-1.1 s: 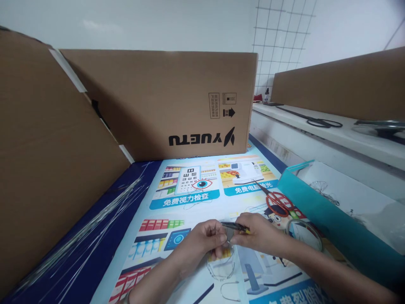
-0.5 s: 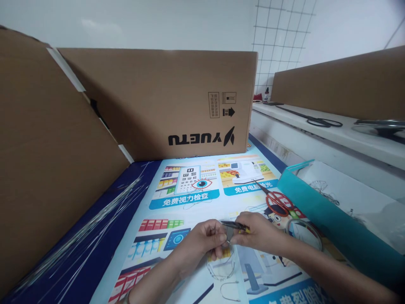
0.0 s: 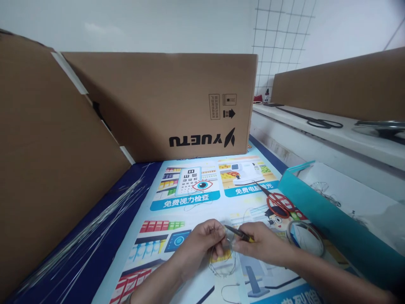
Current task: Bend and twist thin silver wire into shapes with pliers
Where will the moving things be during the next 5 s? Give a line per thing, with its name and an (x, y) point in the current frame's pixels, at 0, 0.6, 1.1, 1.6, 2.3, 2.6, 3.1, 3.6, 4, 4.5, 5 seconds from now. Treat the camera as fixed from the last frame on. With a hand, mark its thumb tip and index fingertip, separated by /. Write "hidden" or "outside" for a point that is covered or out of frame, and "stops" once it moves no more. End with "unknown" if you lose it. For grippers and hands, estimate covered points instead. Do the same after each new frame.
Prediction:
yellow-handled needle-nose pliers: (242, 234) (239, 234) (237, 235) (237, 235) (237, 232) (238, 231) (236, 229) (237, 228) (237, 226) (235, 225) (234, 225)
silver wire wheel shape: (223, 257) (226, 255) (227, 256) (226, 256) (226, 253) (225, 252) (221, 247) stops
left hand: (225, 229)/(224, 238) (227, 231)/(225, 237) (231, 232)/(227, 234) (232, 234)/(227, 235) (228, 228)/(224, 233) (227, 228)/(223, 233) (222, 224)/(220, 229) (223, 223)/(219, 228) (224, 226)/(222, 232) stops
right hand: (236, 245)/(243, 248) (238, 243)/(245, 247) (239, 243)/(245, 246) (238, 244)/(245, 245) (236, 241)/(239, 239) (236, 238)/(238, 240) (234, 239)/(231, 239) (232, 234)/(234, 240) (233, 234)/(235, 240) (232, 232)/(234, 238) (233, 232)/(237, 238)

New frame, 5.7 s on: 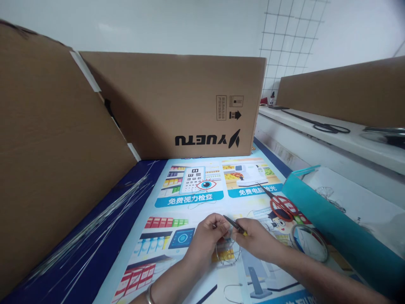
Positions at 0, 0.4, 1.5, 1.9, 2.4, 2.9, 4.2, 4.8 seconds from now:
yellow-handled needle-nose pliers: (238, 226) (246, 227) (246, 231) stops
left hand: (231, 223)/(226, 228) (228, 221)/(225, 226) (231, 225)/(227, 229) (231, 225)/(228, 230) (231, 226)/(228, 227) (233, 232)/(229, 228) stops
right hand: (236, 233)/(241, 239) (244, 233)/(249, 236) (247, 235)/(252, 235) (247, 235)/(252, 235) (246, 235)/(252, 237) (246, 236)/(253, 240) stops

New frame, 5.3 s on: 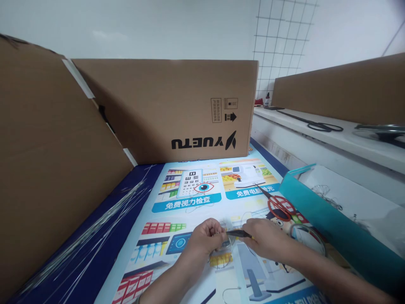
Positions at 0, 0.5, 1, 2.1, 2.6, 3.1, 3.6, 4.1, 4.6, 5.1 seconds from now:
yellow-handled needle-nose pliers: (243, 233) (243, 233) (247, 227) (241, 221) (241, 221) (240, 222) (239, 224) (242, 213) (242, 212) (245, 214)
silver wire wheel shape: (220, 249) (220, 248) (219, 239) (214, 234) (217, 235) (217, 236) (217, 236) (216, 237) (216, 241) (216, 245)
left hand: (228, 235)/(219, 235) (226, 235)/(219, 233) (218, 223)/(212, 225) (218, 219)/(213, 219) (220, 223)/(216, 220) (220, 225)/(216, 220) (220, 225)/(217, 221) (221, 225)/(218, 221) (222, 222)/(220, 224) (225, 226)/(220, 232)
right hand: (244, 237)/(249, 238) (241, 237)/(248, 237) (248, 231)/(249, 232) (249, 214)/(249, 217) (250, 214)/(249, 216) (246, 213)/(246, 216) (244, 214)/(246, 218) (250, 208)/(250, 212) (251, 210)/(250, 213) (251, 215)/(252, 217)

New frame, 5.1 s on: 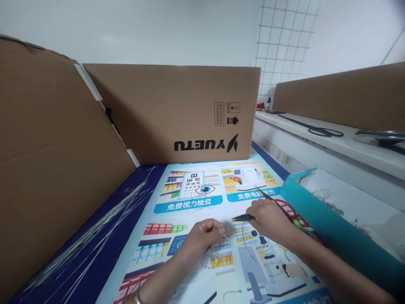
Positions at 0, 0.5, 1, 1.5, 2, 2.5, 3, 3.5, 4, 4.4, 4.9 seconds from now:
yellow-handled needle-nose pliers: (246, 217) (243, 225) (244, 222) (238, 221) stops
left hand: (227, 228)/(221, 234) (229, 230)/(224, 236) (220, 220)/(223, 228) (218, 218)/(225, 228) (219, 219)/(224, 226) (224, 225)/(221, 231) (219, 222)/(219, 227) (221, 223)/(218, 229) (221, 223)/(222, 231) (221, 223)/(222, 231) (219, 221)/(220, 229)
right hand: (252, 218)/(253, 220) (248, 226)/(250, 228) (246, 223)/(250, 226) (240, 222)/(239, 225) (243, 220)/(239, 220) stops

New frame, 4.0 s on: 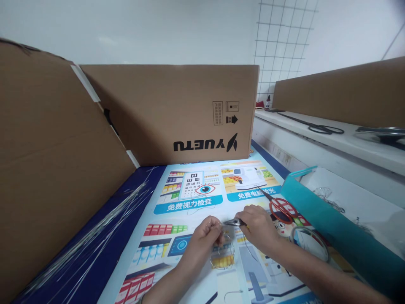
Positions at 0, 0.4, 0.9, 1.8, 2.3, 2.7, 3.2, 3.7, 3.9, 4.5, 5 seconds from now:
yellow-handled needle-nose pliers: (237, 222) (238, 220) (238, 223) (239, 225) (241, 224) (241, 225) (241, 226) (242, 226) (243, 223) (245, 219) (243, 222)
left hand: (221, 223)/(222, 231) (221, 223)/(222, 231) (219, 221)/(220, 229) (218, 220)/(220, 226) (217, 219)/(220, 227) (217, 220)/(221, 228) (218, 220)/(220, 226) (218, 221)/(219, 228) (219, 222)/(221, 229) (224, 230)/(224, 232) (223, 234)/(224, 229)
right hand: (243, 221)/(237, 220) (243, 220)/(238, 217) (244, 222)/(238, 220) (246, 224)/(240, 223) (248, 221)/(243, 222) (243, 218)/(245, 221) (247, 218)/(246, 220) (248, 219)/(248, 221) (248, 216)/(248, 220) (253, 216)/(248, 216) (250, 215)/(249, 218)

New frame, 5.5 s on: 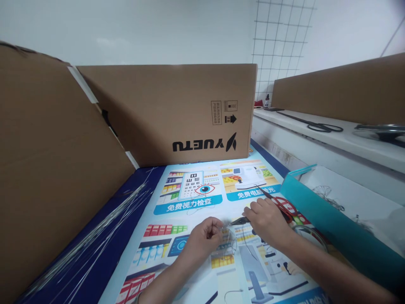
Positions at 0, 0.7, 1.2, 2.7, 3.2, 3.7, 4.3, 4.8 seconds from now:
left hand: (224, 234)/(224, 229) (223, 232)/(224, 234) (221, 234)/(222, 237) (222, 225)/(224, 229) stops
right hand: (250, 213)/(249, 216) (252, 219)/(248, 219) (251, 222)/(249, 222) (250, 218)/(245, 217) (250, 222)/(252, 219) (245, 226)/(247, 221) (227, 244)/(227, 240) (233, 223)/(242, 234)

